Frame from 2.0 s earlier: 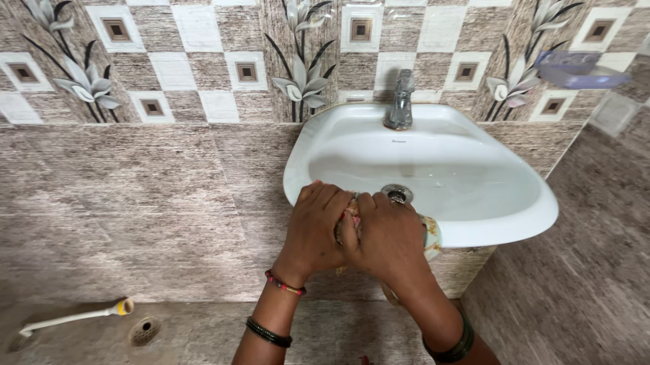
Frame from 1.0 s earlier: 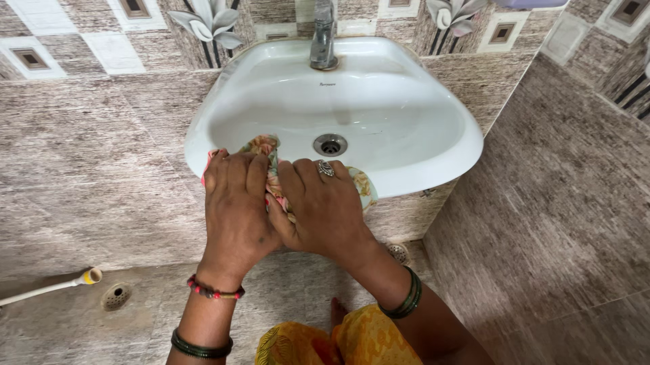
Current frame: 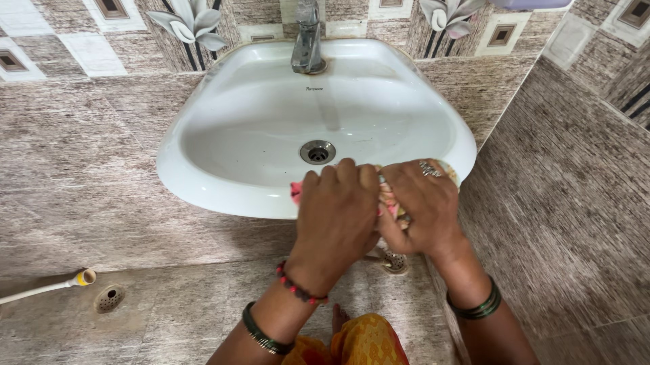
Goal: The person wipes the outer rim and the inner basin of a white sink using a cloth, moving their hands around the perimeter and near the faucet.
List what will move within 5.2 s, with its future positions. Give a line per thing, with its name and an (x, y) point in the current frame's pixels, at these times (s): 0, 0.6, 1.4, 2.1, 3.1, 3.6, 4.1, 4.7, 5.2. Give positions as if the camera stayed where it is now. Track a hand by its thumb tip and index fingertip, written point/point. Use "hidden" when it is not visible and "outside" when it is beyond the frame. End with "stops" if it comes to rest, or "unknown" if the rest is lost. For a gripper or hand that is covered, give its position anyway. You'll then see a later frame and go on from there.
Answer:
floral patterned cloth: (388, 195) (434, 177) (359, 193) (290, 177) (427, 161) (416, 163) (332, 189) (209, 178) (187, 175)
left hand: (367, 218)/(363, 187) (417, 203)/(408, 171) (353, 213)/(351, 165) (283, 200)/(287, 157) (438, 161)/(408, 174) (423, 172)/(394, 177) (312, 192)/(303, 180) (192, 156)/(199, 156) (170, 150)/(199, 143)
right hand: (383, 200)/(383, 172) (429, 182)/(424, 161) (360, 184)/(364, 168) (286, 176)/(306, 151) (442, 151)/(430, 147) (431, 162)/(421, 149) (334, 186)/(345, 170) (200, 172)/(230, 172) (185, 152)/(213, 157)

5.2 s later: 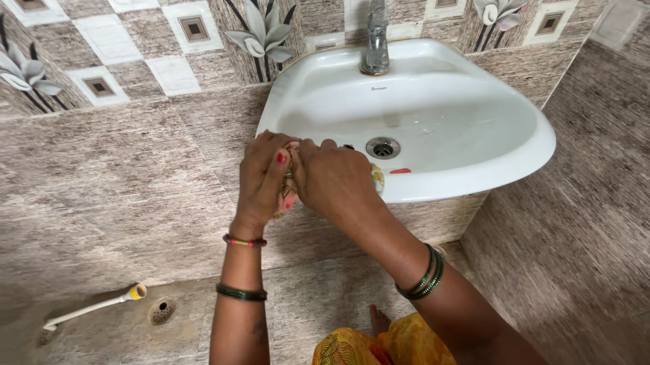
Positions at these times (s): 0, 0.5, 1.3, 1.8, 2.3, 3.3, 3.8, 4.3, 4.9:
floral patterned cloth: (292, 174) (330, 170) (432, 169) (464, 171) (474, 171) (343, 176) (336, 182) (405, 182) (482, 175)
left hand: (285, 151)/(299, 146) (322, 174)/(324, 163) (419, 156)/(407, 182) (447, 159)/(432, 182) (466, 162)/(439, 179) (328, 171)/(330, 170) (320, 172)/(321, 174) (387, 169)/(376, 179) (465, 165)/(447, 183)
right hand: (293, 153)/(311, 157) (333, 179)/(349, 178) (442, 170)/(436, 162) (467, 175)/(464, 158) (480, 174)/(472, 159) (348, 186)/(361, 177) (338, 192)/(352, 185) (408, 189)/(415, 165) (482, 179)/(477, 160)

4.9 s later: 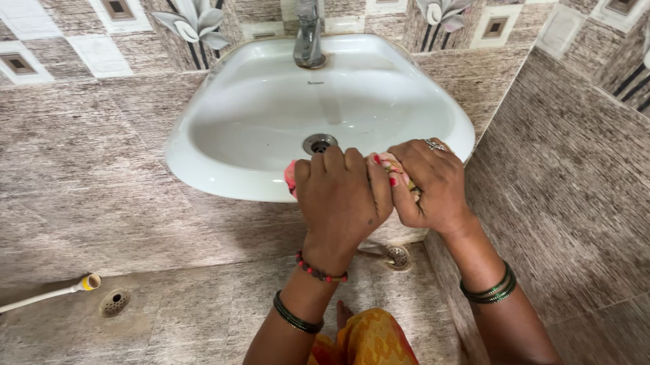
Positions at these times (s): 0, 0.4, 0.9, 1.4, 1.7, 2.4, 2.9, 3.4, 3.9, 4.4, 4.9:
floral patterned cloth: (394, 170) (393, 166) (372, 166) (265, 162) (219, 156) (236, 167) (285, 178) (355, 179) (405, 167) (435, 145) (438, 137)
left hand: (374, 160)/(359, 177) (377, 162)/(356, 171) (364, 163)/(344, 171) (251, 157)/(244, 164) (210, 135)/(216, 138) (216, 157)/(227, 150) (265, 170)/(259, 172) (338, 173)/(324, 180) (392, 162)/(372, 182) (440, 144)/(412, 168) (444, 145)/(414, 164)
right hand: (396, 174)/(392, 154) (395, 167)/(391, 153) (374, 157)/(375, 157) (267, 159)/(287, 159) (211, 146)/(242, 157) (232, 175)/(253, 170) (290, 189)/(301, 166) (359, 187)/(363, 161) (409, 170)/(401, 153) (448, 150)/(430, 138) (455, 147)/(437, 133)

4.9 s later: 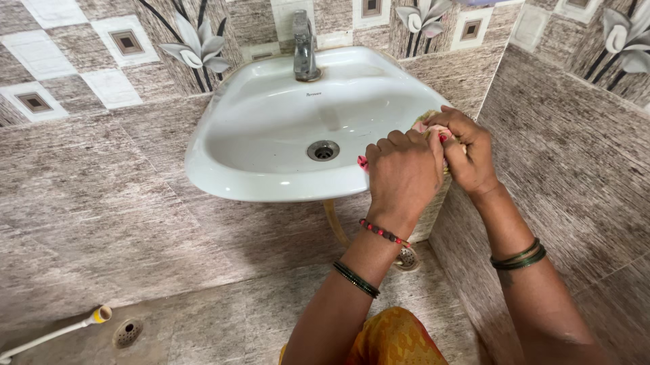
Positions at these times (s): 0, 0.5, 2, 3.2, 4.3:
floral patterned cloth: (431, 130) (404, 158) (307, 173) (435, 145) (373, 156)
left hand: (437, 135)/(412, 155) (399, 149)/(377, 159) (289, 167)/(282, 178) (417, 145)/(393, 170) (362, 158)/(340, 159)
right hand: (446, 137)/(429, 127) (413, 150)/(406, 145) (310, 179)/(317, 165) (445, 146)/(441, 152) (391, 162)/(388, 164)

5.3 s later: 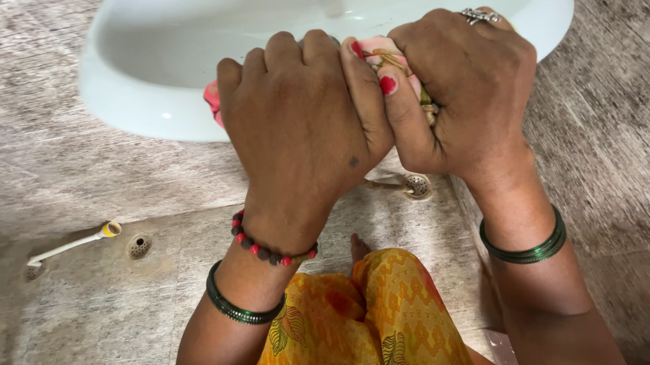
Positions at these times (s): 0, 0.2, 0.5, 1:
floral patterned cloth: (384, 61) (407, 55) (466, 32) outside
left hand: (350, 62)/(324, 91) (378, 56)/(345, 89) (437, 24)/(396, 66) (532, 14)/(510, 30)
right hand: (398, 71)/(400, 54) (426, 66)/(417, 54) (490, 37)/(462, 40) outside

